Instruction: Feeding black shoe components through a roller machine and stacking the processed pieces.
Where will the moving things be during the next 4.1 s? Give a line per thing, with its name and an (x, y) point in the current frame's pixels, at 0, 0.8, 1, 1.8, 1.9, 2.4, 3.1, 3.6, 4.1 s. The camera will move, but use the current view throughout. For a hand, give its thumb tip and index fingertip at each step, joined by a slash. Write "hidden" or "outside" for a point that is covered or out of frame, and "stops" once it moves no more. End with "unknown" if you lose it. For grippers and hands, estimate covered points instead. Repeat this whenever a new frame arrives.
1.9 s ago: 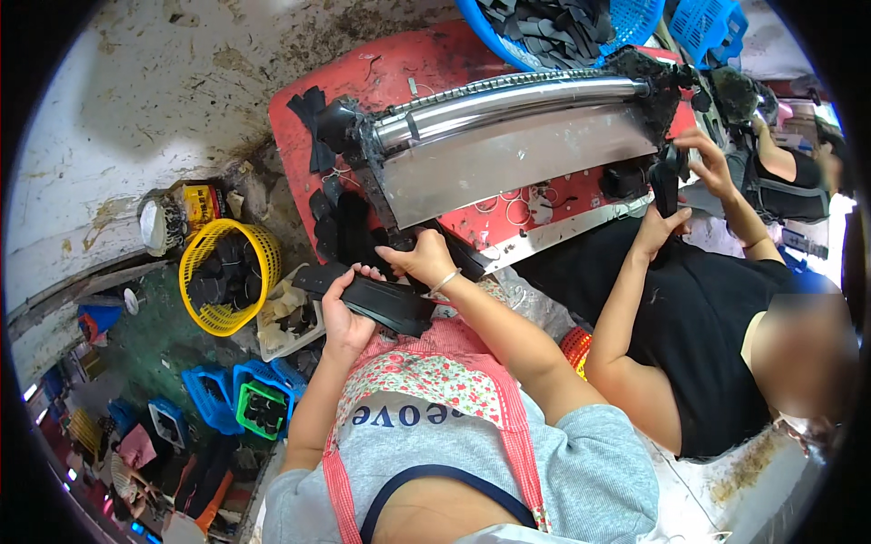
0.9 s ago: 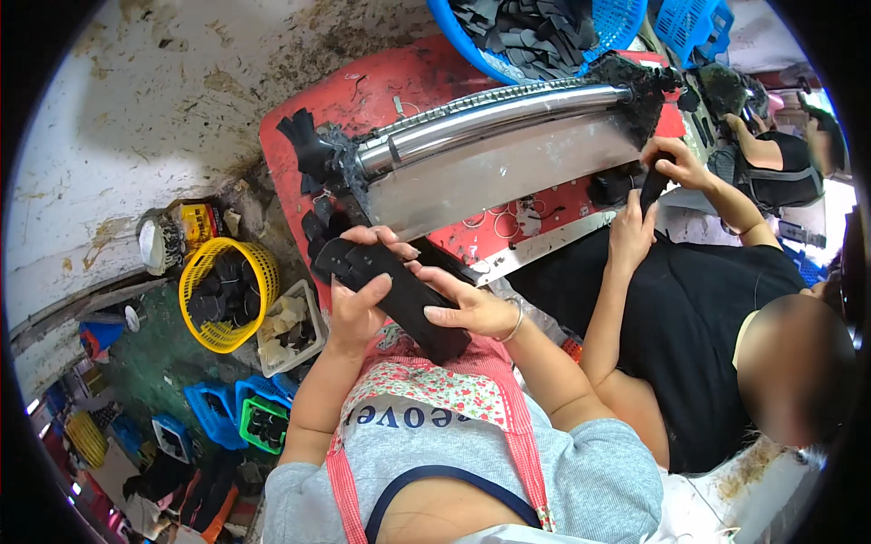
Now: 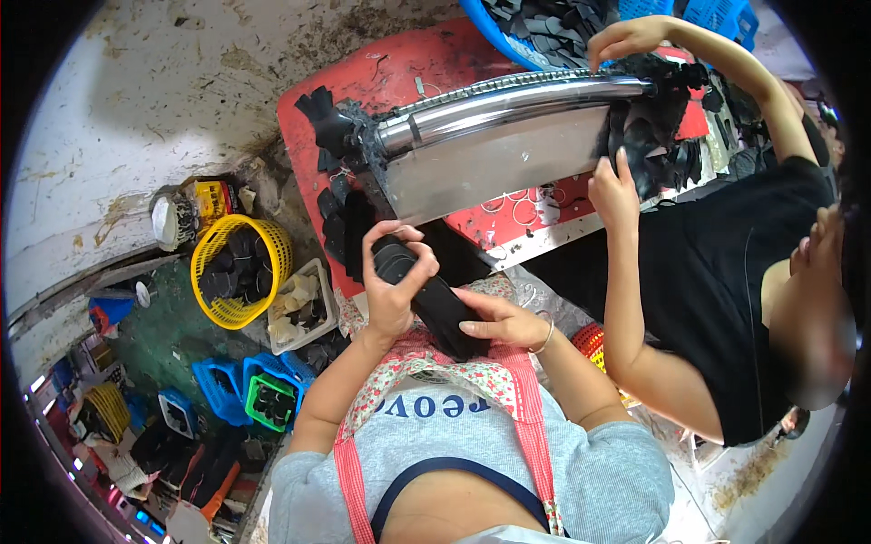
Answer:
stack of black shoe strips: (430, 296) (493, 206) (491, 203) (488, 212) (488, 211) (489, 212) (490, 204) (457, 91) (457, 93)
left hand: (428, 258)/(395, 223) (470, 69)/(465, 70) (460, 109)/(458, 104) (465, 78)/(451, 92) (467, 77)/(453, 93) (463, 69)/(449, 90) stops
right hand: (461, 320)/(444, 290) (522, 189)/(528, 200) (522, 193)/(523, 192) (526, 195)/(533, 203) (523, 204)/(528, 205) (527, 194)/(532, 197) (521, 206)/(525, 198) (522, 196)/(527, 196) (520, 167)/(531, 162)

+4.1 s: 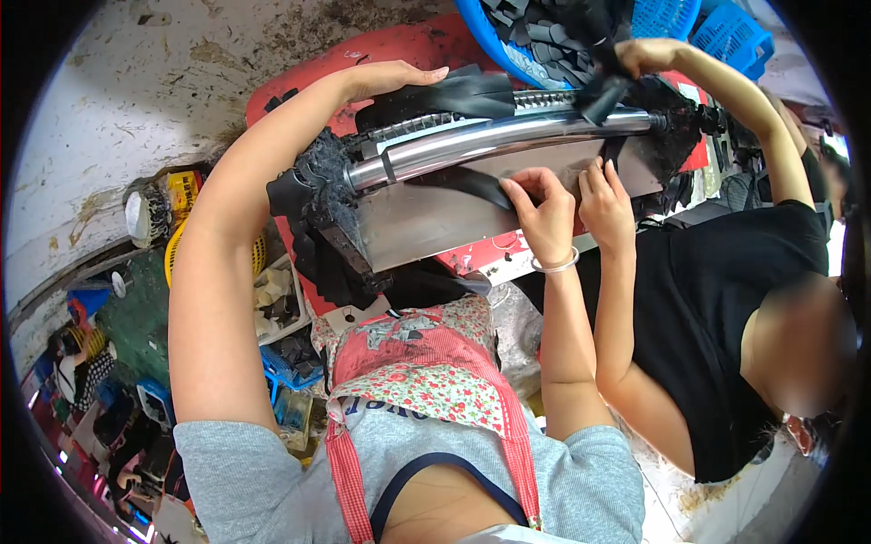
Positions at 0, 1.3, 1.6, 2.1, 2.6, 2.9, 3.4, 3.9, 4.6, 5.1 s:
stack of black shoe strips: (425, 286) (478, 258) (481, 233) (476, 229) (470, 217) (468, 216) (463, 210) (452, 211) (461, 211) (462, 221)
left hand: (445, 75)/(440, 96) (445, 247)/(445, 218) (443, 209)/(438, 187) (451, 105)/(435, 98) (439, 107)/(438, 102) (441, 100)/(444, 92) (446, 107)/(445, 99) (340, 39)/(348, 19) (397, 88)/(403, 72) (434, 120)/(424, 107)
right hand: (505, 185)/(516, 180) (476, 250)/(478, 233) (506, 235)/(502, 224) (506, 231)/(503, 226) (499, 210)/(505, 212) (496, 218)/(499, 208) (483, 196)/(496, 199) (489, 218)/(498, 204) (496, 223)/(500, 214) (497, 234)/(502, 224)

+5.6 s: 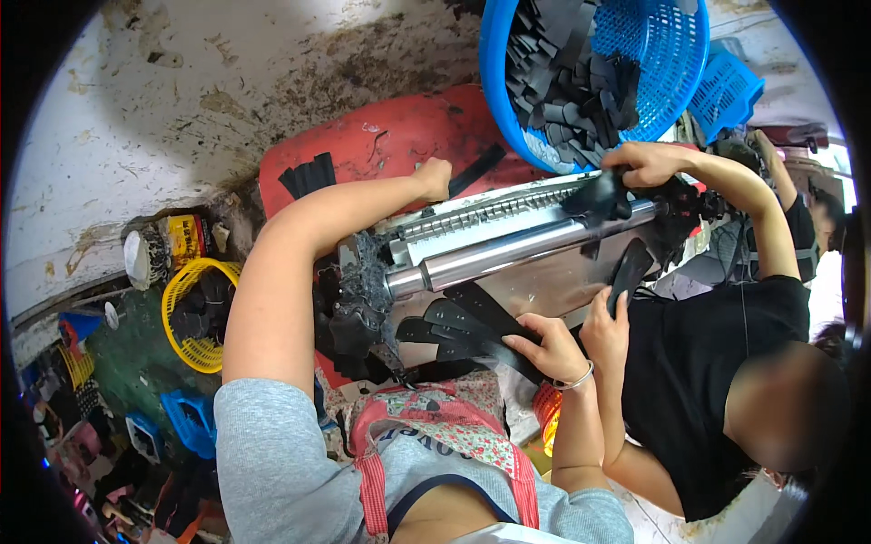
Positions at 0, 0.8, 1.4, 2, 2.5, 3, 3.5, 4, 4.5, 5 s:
stack of black shoe strips: (476, 330) (484, 319) (475, 320) (484, 318) (475, 182) (443, 151) (320, 184) (320, 184) (320, 184) hidden
black shoe strip: hidden hidden hidden hidden hidden hidden (466, 340) (529, 324) (472, 378) (491, 332)
left hand: (441, 198)/(440, 183) (454, 196)/(449, 195) (450, 220)/(443, 211) (461, 184)/(449, 178) (444, 174)/(453, 160) (409, 153)/(397, 144) (302, 230)/(304, 215) (321, 289)/(310, 272) (467, 372)/(468, 366) (458, 365)/(456, 341)
right hand: (507, 339)/(513, 330) (514, 314)/(522, 313) (510, 326)/(518, 303) (520, 310)/(524, 308) (516, 295)/(523, 280) (471, 356)/(479, 340) (497, 358)/(491, 347) (511, 348)/(514, 339) (497, 398)/(493, 392) (527, 344)/(529, 332)

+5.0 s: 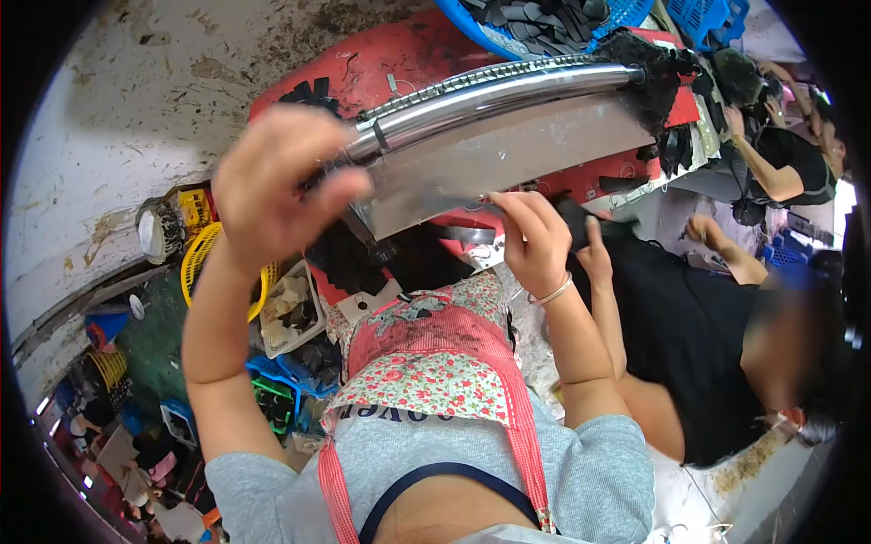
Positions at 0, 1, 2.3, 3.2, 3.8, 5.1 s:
stack of black shoe strips: (425, 265) (425, 265) (425, 265) (423, 252) (396, 252) (467, 215)
left hand: (366, 175)/(348, 134) (422, 90)/(418, 83) (318, 160)/(307, 149) (437, 263)/(445, 253) (340, 221)/(364, 224) (417, 88)/(418, 89)
right hand: (502, 217)/(498, 197) (450, 211)/(458, 231) (416, 268)/(430, 253) (449, 281)/(442, 263) (439, 283)/(424, 237) (504, 198)/(506, 198)

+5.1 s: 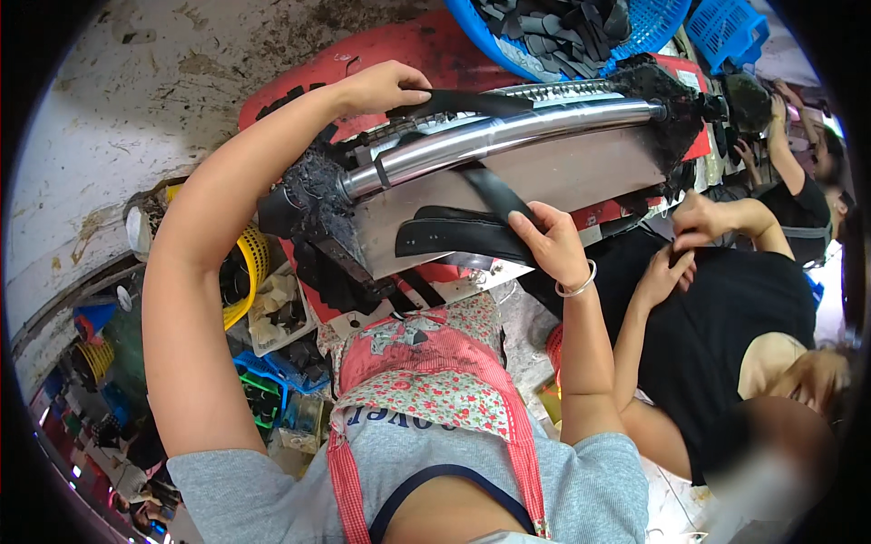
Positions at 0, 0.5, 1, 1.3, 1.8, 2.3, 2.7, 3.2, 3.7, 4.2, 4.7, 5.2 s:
stack of black shoe strips: (470, 235) (475, 234) (471, 228) (463, 228) (464, 236) (463, 224) (447, 92) (466, 108) (425, 274) (448, 221) (463, 220) (462, 226)
left hand: (427, 101)/(428, 100) (423, 93)/(429, 75) (411, 93)/(430, 72) (425, 133)/(433, 127) (419, 128)/(423, 122) (417, 119)/(432, 110) (427, 106)/(438, 93) (418, 167)/(427, 146) (422, 262)/(425, 229) (457, 112)/(449, 100) (438, 80)/(439, 64) (444, 120)/(437, 109)
right hand: (509, 224)/(511, 223) (514, 227)/(518, 230) (514, 238)/(515, 230) (512, 232)/(512, 228) (513, 233)/(515, 227) (510, 231)/(516, 219) (510, 219)/(515, 206) (493, 165)/(540, 100) (461, 304)/(441, 259) (484, 229)/(483, 226) (497, 227)/(506, 221) (497, 214)/(505, 215)

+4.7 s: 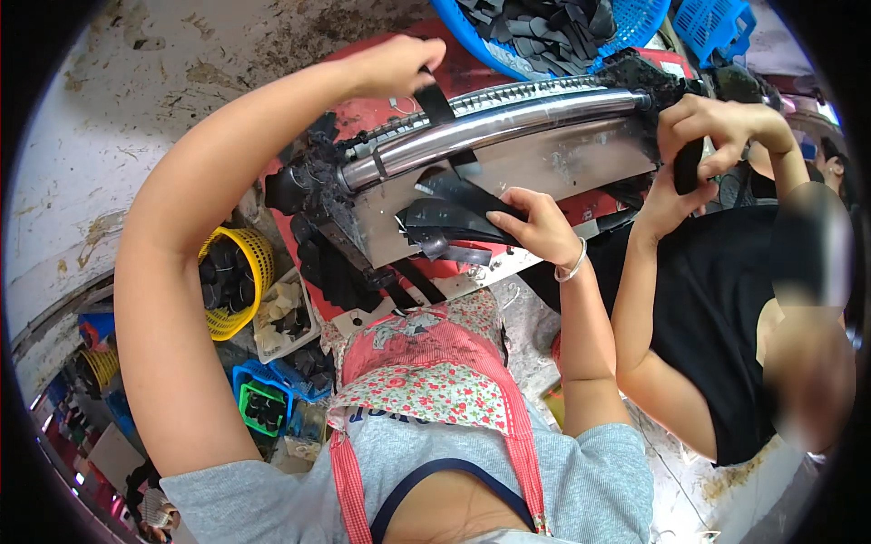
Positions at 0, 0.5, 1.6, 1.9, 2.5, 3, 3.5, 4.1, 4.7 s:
stack of black shoe strips: (460, 215) (459, 219) (458, 212) (460, 203) (449, 96) (434, 91) (295, 111) (298, 120) (298, 120)
black shoe strip: (460, 253) (460, 253) (460, 253) (460, 253) (460, 253) (458, 255) (456, 257) (468, 223) (407, 79)
left hand: (431, 81)/(432, 66) (438, 117)/(431, 108) (423, 110)/(422, 103) (418, 111)/(424, 107) (419, 123)/(433, 113) (417, 105)/(419, 97) (290, 132)/(295, 126) (308, 154)/(303, 148) (391, 45)/(384, 41)
right hand: (491, 217)/(500, 212) (491, 205)/(499, 206) (490, 209)/(497, 208) (490, 203)/(502, 207) (491, 203)/(501, 193) (454, 270)/(457, 256) (466, 286)/(464, 275) (475, 248)/(486, 243) (459, 258)/(459, 234)

